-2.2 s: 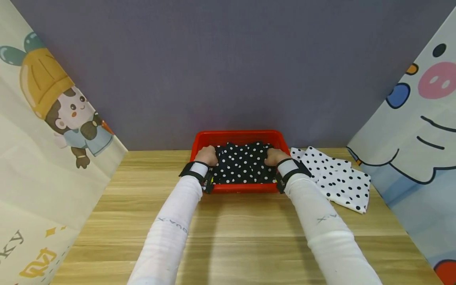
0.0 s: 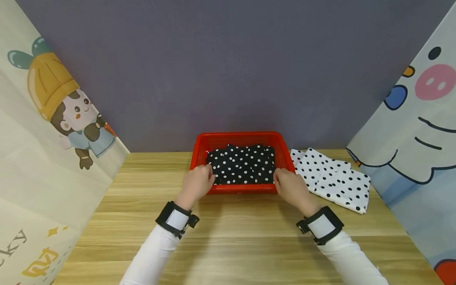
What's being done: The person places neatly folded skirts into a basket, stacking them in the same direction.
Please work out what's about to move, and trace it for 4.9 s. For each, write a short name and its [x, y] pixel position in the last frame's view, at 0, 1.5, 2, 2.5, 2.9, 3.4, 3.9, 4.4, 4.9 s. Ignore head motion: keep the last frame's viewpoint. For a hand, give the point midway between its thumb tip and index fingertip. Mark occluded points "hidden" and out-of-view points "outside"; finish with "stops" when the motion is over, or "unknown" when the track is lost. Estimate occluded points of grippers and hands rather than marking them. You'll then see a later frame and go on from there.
white skirt with black polka dots: [332, 178] [332, 178] [332, 178] [332, 178] [332, 178] [334, 183] [337, 193] [339, 205] [337, 218]
left hand: [213, 177] [212, 210] [217, 214] [222, 216] [228, 219] [231, 220] [235, 219] [238, 220] [241, 222]
right hand: [280, 181] [296, 202] [310, 188] [320, 179] [325, 180] [330, 186] [334, 197] [337, 210] [339, 224]

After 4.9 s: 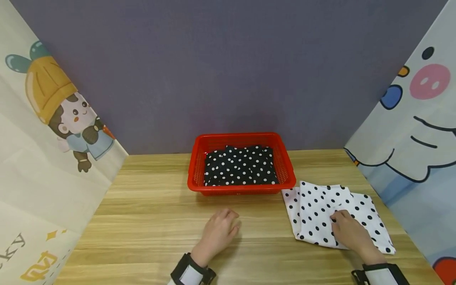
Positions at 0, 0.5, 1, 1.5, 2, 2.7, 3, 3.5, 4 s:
white skirt with black polka dots: [335, 218] [330, 228] [318, 231] [301, 231] [284, 231] [264, 232] [254, 233] [248, 233] [247, 234]
left hand: [240, 223] [246, 226] [253, 233] [263, 237] [255, 240] [233, 241] [224, 242] [215, 241] [217, 233]
right hand: [338, 223] [333, 236] [321, 239] [303, 240] [287, 239] [267, 241] [259, 242] [251, 244] [262, 232]

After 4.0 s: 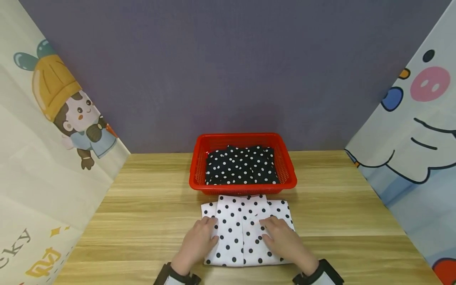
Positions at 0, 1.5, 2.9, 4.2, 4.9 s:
white skirt with black polka dots: [248, 232] [248, 232] [248, 233] [250, 225] [247, 200]
left hand: [218, 232] [214, 225] [214, 223] [211, 216] [210, 192]
right hand: [263, 231] [285, 215] [282, 217] [288, 216] [282, 191]

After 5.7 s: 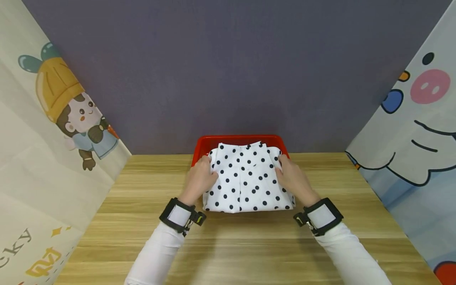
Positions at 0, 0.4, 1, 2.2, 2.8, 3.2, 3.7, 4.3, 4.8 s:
white skirt with black polka dots: [247, 178] [246, 167] [242, 159] [244, 162] [244, 165] stops
left hand: [213, 166] [213, 155] [212, 147] [219, 152] [220, 154] [217, 159] [216, 165] [219, 160] [222, 163]
right hand: [280, 165] [278, 154] [274, 144] [274, 148] [271, 153] [270, 161] [270, 168] [271, 155] [271, 162]

